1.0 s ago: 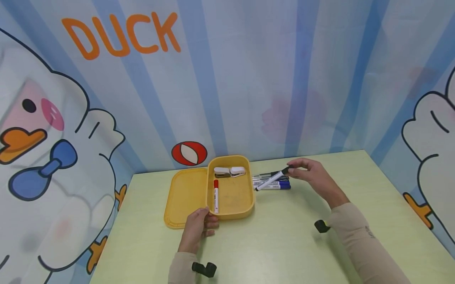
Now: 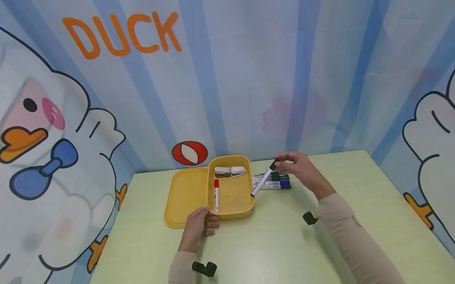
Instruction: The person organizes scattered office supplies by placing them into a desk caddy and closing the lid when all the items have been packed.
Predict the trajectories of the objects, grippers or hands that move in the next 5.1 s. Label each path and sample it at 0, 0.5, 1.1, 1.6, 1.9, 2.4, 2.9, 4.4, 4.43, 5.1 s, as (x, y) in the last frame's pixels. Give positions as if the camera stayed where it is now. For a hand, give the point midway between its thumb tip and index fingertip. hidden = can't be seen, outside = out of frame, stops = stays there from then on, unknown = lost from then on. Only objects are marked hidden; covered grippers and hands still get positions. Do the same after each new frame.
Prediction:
white marker with black cap: (263, 179) (254, 182) (241, 184) (233, 187) (230, 189) (225, 193) (224, 194) stops
right hand: (270, 161) (261, 161) (247, 162) (238, 164) (233, 166) (226, 170) (224, 172) (235, 172) (236, 173) (264, 182)

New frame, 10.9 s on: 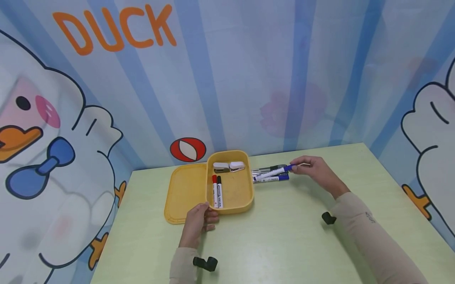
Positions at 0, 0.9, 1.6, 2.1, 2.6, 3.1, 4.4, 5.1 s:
white marker with blue cap: (272, 173) (262, 169) (249, 173) (241, 178) (236, 182) (231, 187) (232, 190) (246, 187)
right hand: (286, 165) (275, 160) (260, 159) (249, 159) (238, 161) (230, 165) (223, 167) (225, 167)

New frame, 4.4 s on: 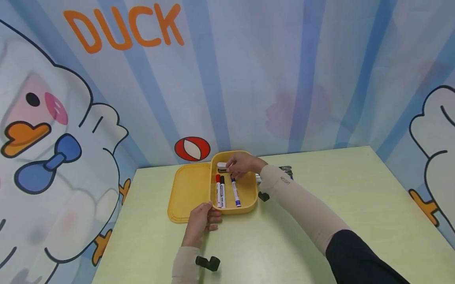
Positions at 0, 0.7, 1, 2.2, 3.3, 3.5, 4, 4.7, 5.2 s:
white marker with blue cap: (235, 191) (250, 188) stops
right hand: (226, 168) (229, 167) (233, 164) (255, 165) (277, 173) (280, 174) (285, 176) stops

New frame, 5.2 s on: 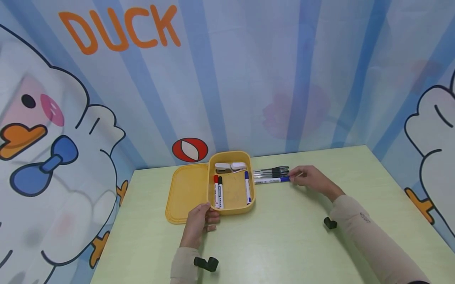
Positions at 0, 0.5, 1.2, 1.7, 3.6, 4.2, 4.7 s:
right hand: (285, 174) (283, 175) (283, 176) (282, 179) (284, 164) (278, 156) (271, 153)

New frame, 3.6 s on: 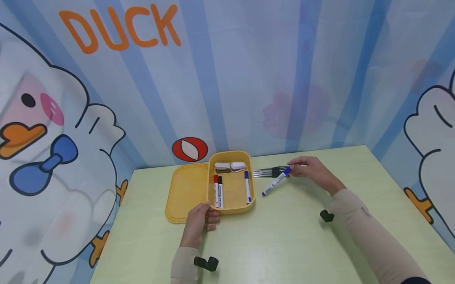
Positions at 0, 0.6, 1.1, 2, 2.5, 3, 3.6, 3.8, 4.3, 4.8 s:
white marker with blue cap: (277, 181) (273, 176) (267, 174) (256, 172) (251, 177) (246, 179) (241, 180) (239, 181) (235, 183) (230, 187)
right hand: (284, 164) (278, 156) (271, 153) (257, 152) (250, 155) (244, 156) (239, 157) (237, 158) (233, 159) (227, 164)

